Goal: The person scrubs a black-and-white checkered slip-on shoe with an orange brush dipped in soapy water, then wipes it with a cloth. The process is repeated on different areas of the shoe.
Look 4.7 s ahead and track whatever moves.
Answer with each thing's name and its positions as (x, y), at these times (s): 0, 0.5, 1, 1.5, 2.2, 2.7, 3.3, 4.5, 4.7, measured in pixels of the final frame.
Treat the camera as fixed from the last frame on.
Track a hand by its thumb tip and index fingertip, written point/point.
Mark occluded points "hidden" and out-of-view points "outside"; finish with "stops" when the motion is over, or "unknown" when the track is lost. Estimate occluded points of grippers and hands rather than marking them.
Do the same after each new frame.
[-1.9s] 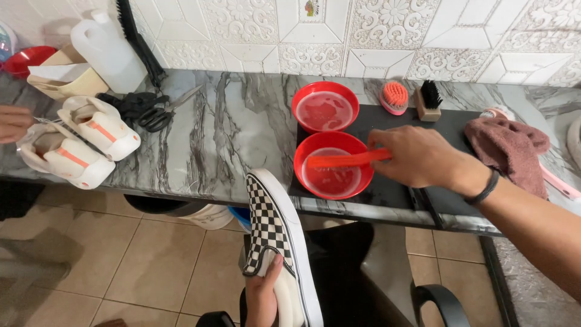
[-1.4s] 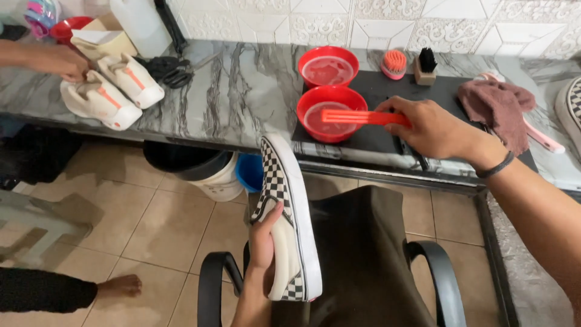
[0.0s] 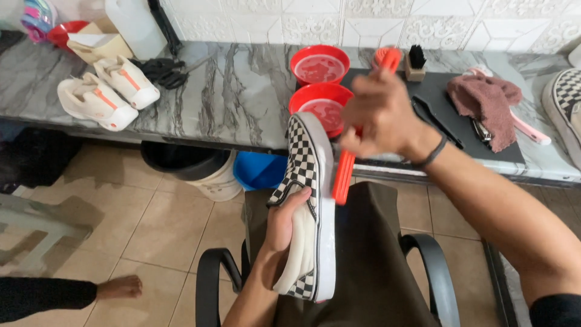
black-and-white checkered slip-on shoe: (307, 207) (306, 208) (306, 206) (301, 202) (310, 208) (316, 206) (303, 191) (314, 197) (304, 189)
long-handled orange brush: (360, 129) (344, 156) (337, 194) (344, 209) (384, 121) (358, 156) (354, 151) (364, 152) (354, 199)
left hand: (319, 182)/(321, 189) (311, 184)/(316, 190) (309, 186)/(315, 190) (305, 172)/(309, 176) (307, 193)/(313, 183) (324, 168)/(327, 190) (308, 162)/(306, 163) (340, 169)/(332, 166) (317, 157)/(315, 159)
right hand: (343, 127)/(364, 132) (324, 159)/(345, 158) (320, 196)/(338, 196) (328, 210)/(348, 212) (375, 111)/(394, 123) (344, 157)/(364, 159) (340, 146)/(359, 151) (351, 149)/(371, 157) (344, 186)/(361, 193)

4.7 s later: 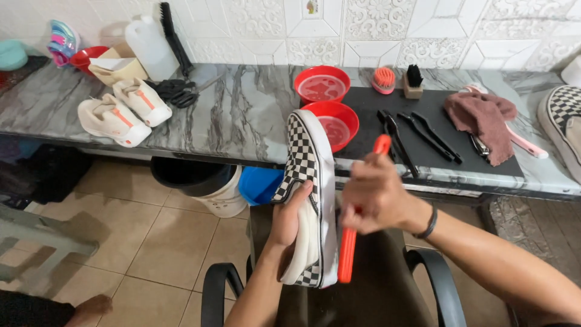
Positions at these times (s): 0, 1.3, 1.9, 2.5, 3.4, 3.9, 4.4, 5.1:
black-and-white checkered slip-on shoe: (310, 200) (317, 192) (307, 184) (291, 185) (255, 191) (273, 208) (207, 199) (160, 168)
long-handled orange brush: (358, 211) (372, 140) stops
dusty-pink cloth: (482, 120) (548, 83) (354, 217) (342, 213) (368, 228) (476, 122) stops
left hand: (323, 169)/(320, 172) (320, 190)/(307, 161) (317, 184)/(300, 160) (307, 180)/(279, 158) (249, 182)/(234, 164) (264, 189)/(258, 174) (203, 171)/(201, 175) (155, 141)/(155, 149)
right hand: (348, 198)/(364, 204) (571, 56)/(556, 72) (355, 235)/(355, 215) (345, 233)/(335, 206) (374, 223)/(364, 200) (481, 126)/(502, 102) (482, 215)/(491, 210) (418, 247)/(420, 250)

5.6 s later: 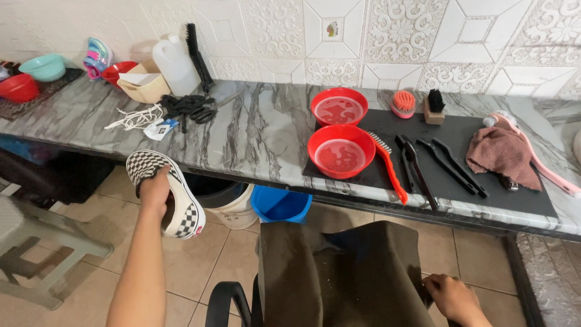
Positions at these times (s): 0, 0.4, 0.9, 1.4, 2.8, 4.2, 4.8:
black-and-white checkered slip-on shoe: (171, 193) (110, 288) (171, 255) (239, 251) (265, 249) (255, 246) (259, 244)
long-handled orange brush: (389, 166) (389, 166) (389, 166) (389, 166) (387, 158) (390, 118) (366, 103)
left hand: (167, 167)/(169, 176) (112, 263)/(112, 283) (164, 232)/(156, 238) (246, 236)/(227, 228) (289, 247)/(262, 221) (273, 246)/(239, 234) (281, 251)/(256, 241)
right hand: (428, 281)/(424, 286) (417, 268)/(418, 273) (423, 261)/(425, 245) (482, 245)/(480, 239) (390, 167)/(391, 156) (407, 126)/(404, 124) (371, 106)/(378, 102)

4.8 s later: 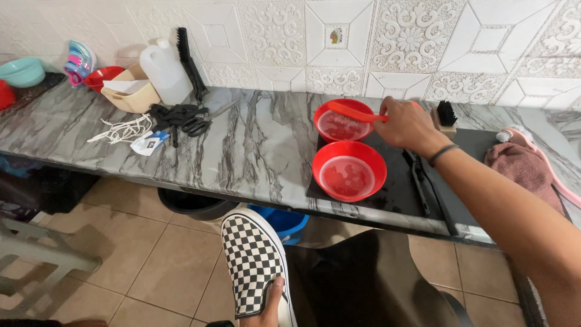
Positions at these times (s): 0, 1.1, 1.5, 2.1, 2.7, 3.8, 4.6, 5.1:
black-and-white checkered slip-on shoe: (258, 274) (315, 298) (339, 317) (344, 321) (341, 309) (335, 296) (240, 288) (259, 285)
long-handled orange brush: (372, 117) (397, 161) (401, 200) (382, 218) (385, 202) (384, 221) (374, 112) (366, 123)
left hand: (282, 283)/(254, 270) (318, 305)/(319, 278) outside/(343, 295) outside/(353, 300) outside/(348, 294) (341, 318)/(339, 281) (237, 289)/(227, 275) (258, 289)/(250, 273)
right hand: (378, 121)/(385, 116) (421, 169)/(410, 173) (394, 201)/(417, 209) (368, 233)/(388, 233) (370, 215)/(390, 222) (365, 236)/(385, 236) (382, 118)/(376, 107) (373, 132)/(366, 120)

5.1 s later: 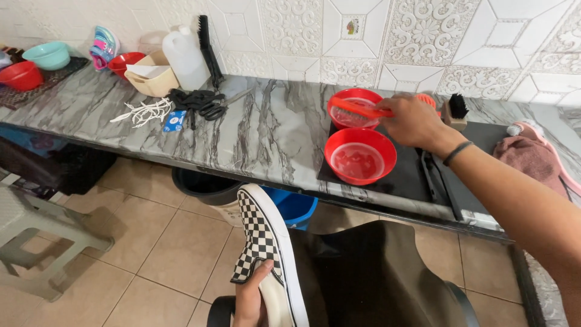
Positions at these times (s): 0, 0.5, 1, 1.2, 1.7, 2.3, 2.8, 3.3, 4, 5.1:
black-and-white checkered slip-on shoe: (269, 259) (288, 267) (330, 279) (338, 283) (343, 288) (345, 286) (340, 282) (336, 279) (346, 287) (346, 284)
long-handled orange brush: (377, 114) (382, 149) (407, 148) (405, 168) (400, 181) (399, 177) (389, 209) (395, 213) (405, 195) (401, 204)
left hand: (268, 262)/(260, 248) (287, 271)/(282, 247) (327, 295)/(328, 266) (333, 301)/(331, 270) (342, 308)/(345, 276) (345, 302)/(349, 273) (343, 297)/(347, 267) (341, 289)/(341, 258) (351, 308)/(352, 276) (353, 303)/(353, 272)
right hand: (383, 119)/(377, 108) (386, 152)/(381, 150) (401, 154)/(401, 149) (386, 167)/(417, 173) (385, 182)/(408, 183) (384, 175)/(408, 177) (375, 212)/(393, 214) (380, 218)/(398, 222) (387, 199)/(409, 202) (382, 211)/(404, 212)

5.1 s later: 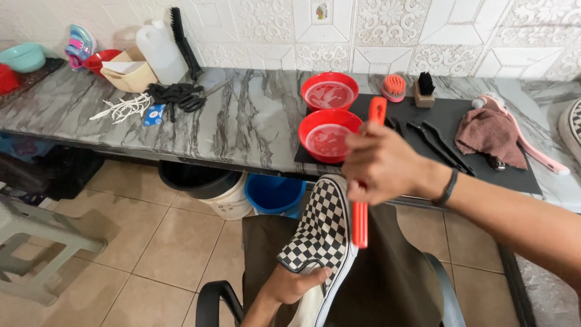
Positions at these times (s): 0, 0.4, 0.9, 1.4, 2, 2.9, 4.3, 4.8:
black-and-white checkered slip-on shoe: (322, 254) (322, 248) (315, 244) (310, 242) (313, 243) (316, 244) (325, 251) (327, 252)
long-handled orange brush: (365, 173) (373, 142) (359, 193) (358, 195) (365, 186) (367, 185) (376, 152) (379, 153)
left hand: (329, 271)/(330, 243) (322, 261)/(326, 234) (321, 255)/(320, 227) (311, 248)/(314, 234) (317, 249)/(318, 237) (319, 249)/(320, 230) (326, 264)/(329, 239) (328, 264)/(330, 237)
right hand: (348, 180)/(369, 180) (358, 140)/(382, 144) (342, 196)/(360, 199) (343, 197)/(362, 201) (354, 185)/(367, 191) (358, 182)/(367, 191) (367, 148)/(380, 157) (366, 149)/(384, 157)

